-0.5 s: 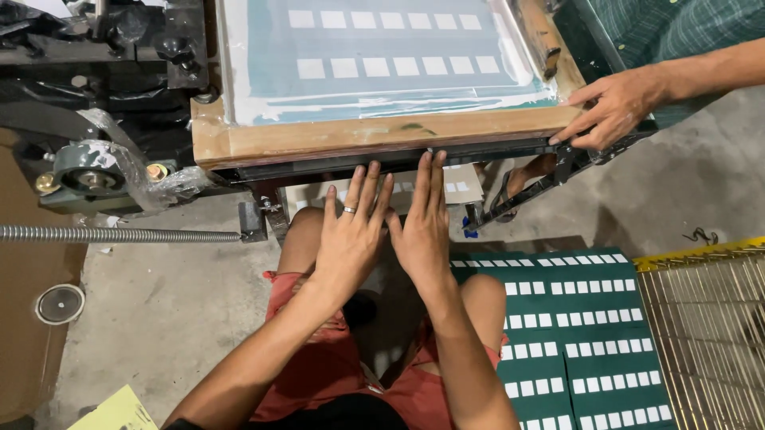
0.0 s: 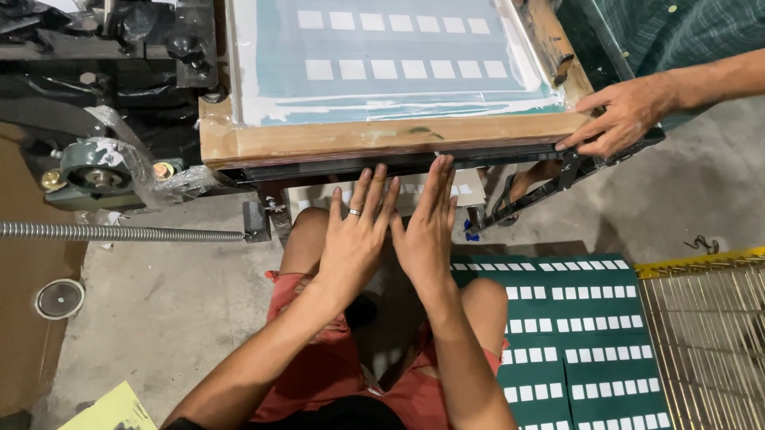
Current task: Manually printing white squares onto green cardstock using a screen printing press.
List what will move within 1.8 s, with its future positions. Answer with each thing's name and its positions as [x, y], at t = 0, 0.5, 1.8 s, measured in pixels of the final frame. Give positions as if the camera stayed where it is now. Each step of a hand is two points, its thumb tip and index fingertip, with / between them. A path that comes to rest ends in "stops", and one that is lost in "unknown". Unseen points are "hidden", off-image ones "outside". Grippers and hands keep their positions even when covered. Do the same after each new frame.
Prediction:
left hand: [380, 224]/[393, 179] [380, 225]/[393, 179] [406, 269]/[406, 219]
right hand: [390, 206]/[443, 160] [389, 207]/[438, 158] [506, 129]/[522, 111]

